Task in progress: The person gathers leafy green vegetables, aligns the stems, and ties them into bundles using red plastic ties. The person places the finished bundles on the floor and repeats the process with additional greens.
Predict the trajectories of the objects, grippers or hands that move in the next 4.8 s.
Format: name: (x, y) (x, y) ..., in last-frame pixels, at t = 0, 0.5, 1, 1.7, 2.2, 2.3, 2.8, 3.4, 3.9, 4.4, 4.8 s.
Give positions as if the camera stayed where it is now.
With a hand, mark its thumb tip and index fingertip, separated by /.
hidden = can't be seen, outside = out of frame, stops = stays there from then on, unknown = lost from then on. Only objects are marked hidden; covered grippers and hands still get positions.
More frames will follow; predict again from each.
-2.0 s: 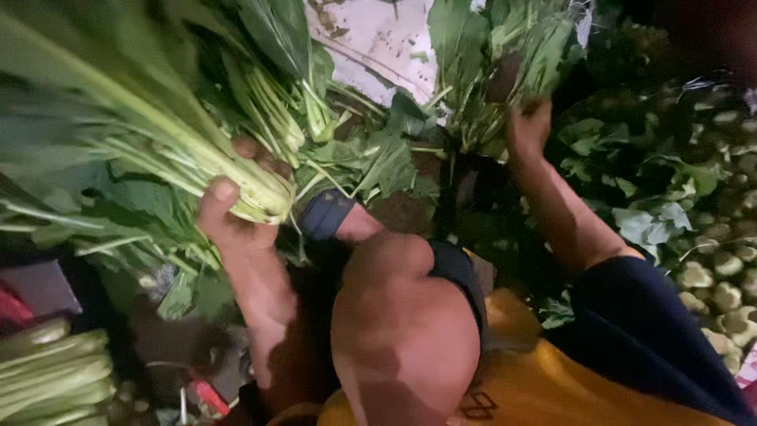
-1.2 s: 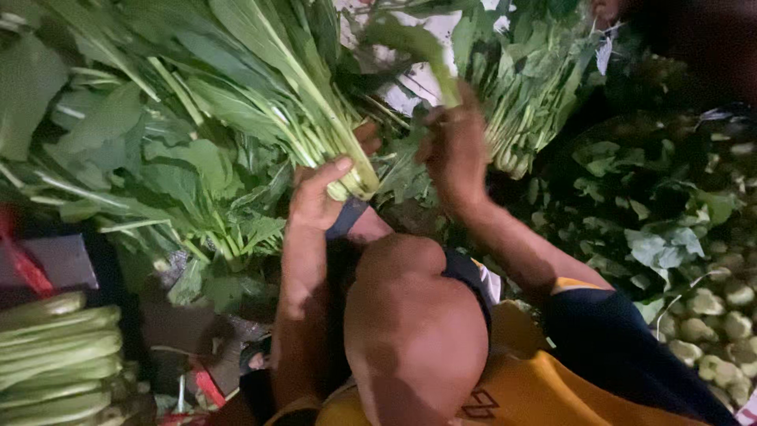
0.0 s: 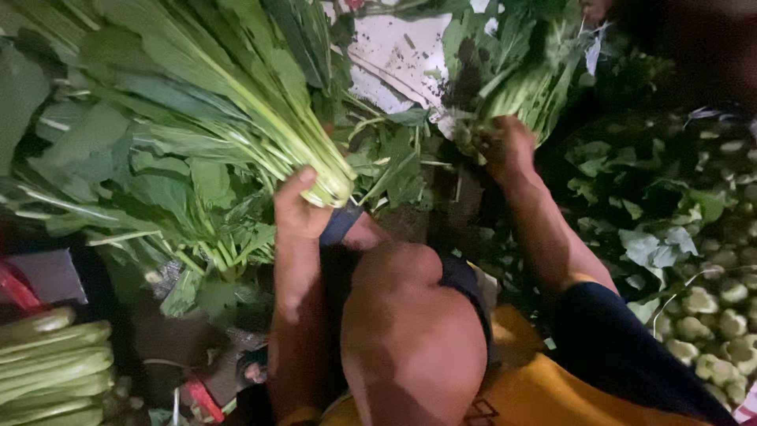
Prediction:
large bunch of leafy greens: (242, 95) (281, 100) (266, 101) (266, 99) (146, 113) (135, 124) (174, 116) (169, 108) (179, 108) (183, 61) (187, 41)
thin-stemmed leafy green plant: hidden hidden (503, 89) (480, 40) (409, 49) (350, 65) (350, 65) (350, 65) (350, 65) hidden hidden
left hand: (310, 175)/(319, 132) (323, 187)/(338, 159) (305, 191)/(338, 149) (310, 184)/(321, 158) (257, 212)/(260, 153) (232, 230)/(259, 166) (241, 221)/(269, 159) (243, 213)/(267, 147) (244, 199)/(272, 147) (254, 147)/(278, 89) (272, 134)/(289, 76)
right hand: (498, 115)/(496, 115) (381, 181)/(372, 147) (466, 118)/(474, 128) (473, 100)/(453, 90) (441, 106)/(418, 72) (477, 101)/(522, 73) (486, 136)/(510, 135) (424, 98)/(477, 58) (442, 87)/(449, 75) (425, 71)/(431, 45) (335, 109)/(329, 62)

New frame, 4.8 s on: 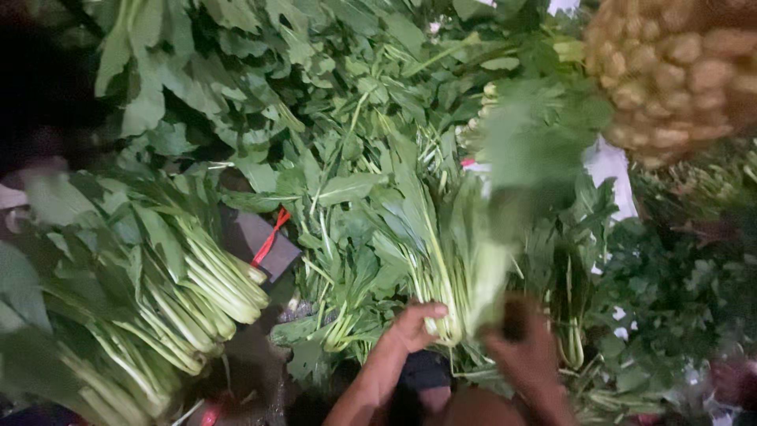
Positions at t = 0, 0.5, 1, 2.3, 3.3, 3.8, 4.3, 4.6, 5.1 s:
large bunch of leafy greens: (432, 243) (454, 255) (482, 241) (209, 235) (193, 258) (176, 282) (159, 307) (148, 322) (148, 322)
bunch of long-stemmed greens: hidden hidden hidden hidden hidden hidden (573, 325) (604, 327) (424, 264)
left hand: (438, 312)/(466, 290) (465, 323)/(444, 294) (472, 301)/(454, 274) (194, 247)/(137, 267) (174, 234)/(161, 228) (198, 255)/(172, 229) (386, 282)/(396, 248) (523, 379)/(511, 339) (446, 321)/(449, 307)
right hand: (491, 327)/(504, 300) (506, 276)/(505, 266) (470, 288)/(473, 271) (204, 234)/(221, 223) (183, 224)/(178, 218) (566, 293)/(573, 290) (561, 388)/(574, 390) (598, 370)/(591, 366) (526, 373)/(552, 361)

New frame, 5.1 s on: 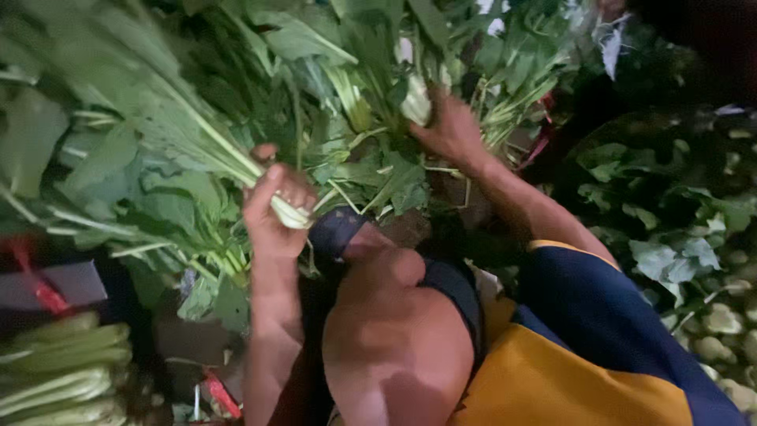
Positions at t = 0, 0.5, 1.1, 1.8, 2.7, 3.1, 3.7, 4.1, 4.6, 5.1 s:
bunch of long-stemmed greens: (189, 130) (243, 114) (120, 145) outside (54, 176) (108, 152) (152, 136) (173, 145) (174, 129) (123, 162)
left hand: (275, 171)/(273, 147) (332, 162)/(319, 122) (232, 178)/(224, 149) (126, 200)/(116, 170) (172, 199)/(167, 171) (212, 186)/(209, 164) (274, 181)/(249, 140) (268, 181)/(246, 136) (279, 159)/(265, 122) (242, 164)/(207, 150)
right hand: (413, 123)/(431, 90) (416, 153)/(416, 119) (399, 108)/(406, 80) (235, 120)/(212, 82) outside (394, 8)/outside outside outside (288, 171)/(271, 128) (361, 219)/(360, 214)

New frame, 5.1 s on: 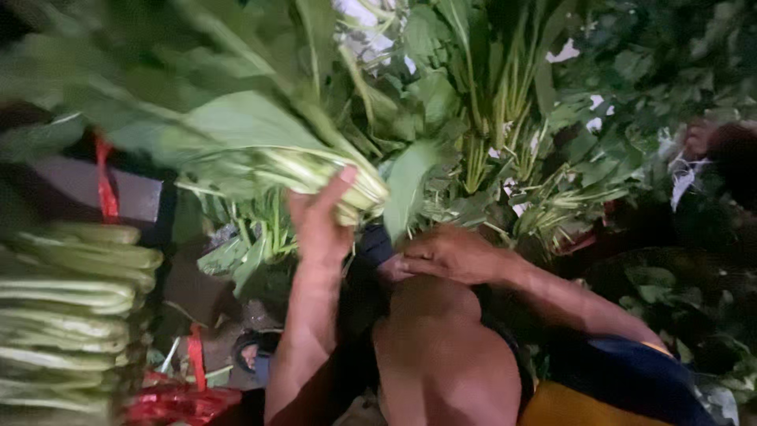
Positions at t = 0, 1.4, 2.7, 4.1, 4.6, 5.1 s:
bunch of long-stemmed greens: (248, 130) (265, 133) (302, 128) outside outside outside
left hand: (349, 174)/(318, 146) (332, 198)/(336, 156) (342, 186)/(343, 154) outside outside outside
right hand: (417, 261)/(417, 256) (480, 125)/(501, 95) (540, 98)/(529, 103) outside outside outside

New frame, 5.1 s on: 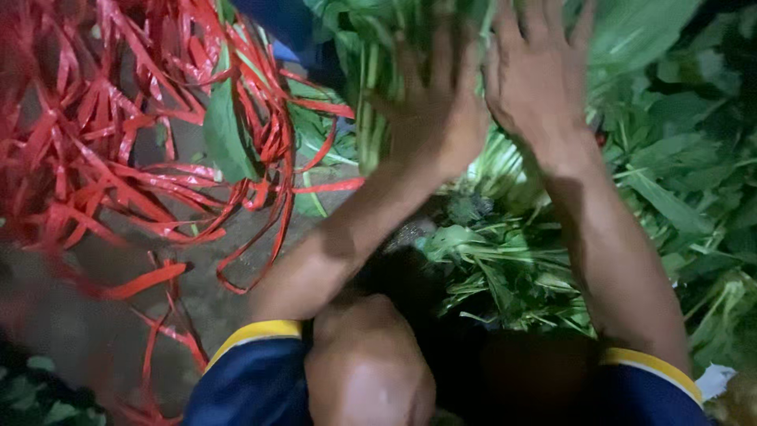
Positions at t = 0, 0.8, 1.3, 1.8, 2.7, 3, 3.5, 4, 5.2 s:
bunch of long-stemmed greens: (444, 59) (452, 127) stops
small bunch of leafy greens: hidden hidden hidden hidden outside (566, 317) (578, 310) (540, 267) (563, 288)
left hand: (482, 101)/(468, 21) (388, 87)/(363, 40) (389, 143)/(399, 96) unknown
right hand: (490, 48)/(502, 4) (660, 287)/(661, 276) (575, 326)/(577, 316) (505, 329)/(513, 321) outside (487, 384)/(496, 375) outside/(515, 424) (516, 355)/(541, 339) outside

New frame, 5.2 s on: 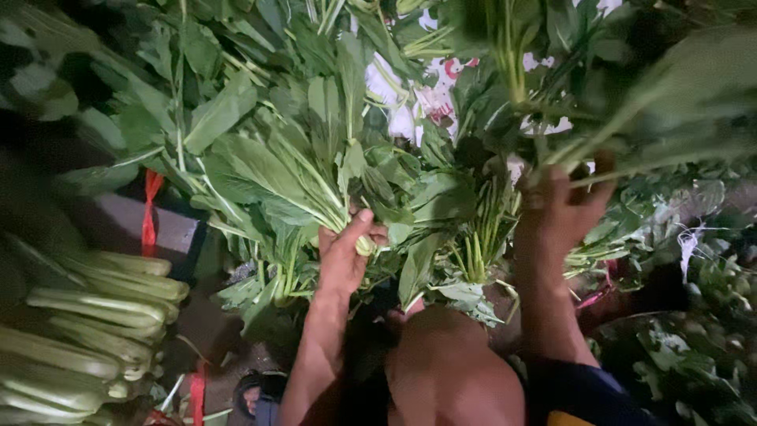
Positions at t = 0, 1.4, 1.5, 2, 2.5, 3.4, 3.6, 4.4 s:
small bunch of leafy greens: (296, 178) (305, 181) (297, 191) (338, 192) (269, 191) (286, 197) (288, 192) (301, 173)
left hand: (371, 218)/(362, 208) (343, 235)/(366, 199) (336, 239)/(363, 202) (333, 283)/(381, 241) (302, 254)/(313, 194) (339, 242)/(349, 206) (345, 248)/(351, 208) (371, 215)/(359, 188)
right hand: (539, 174)/(577, 153) (387, 220)/(373, 202) (375, 237)/(362, 221) (415, 190)/(418, 195) (425, 47)/(426, 39) outside/(417, 6) outside (417, 187)/(424, 169)

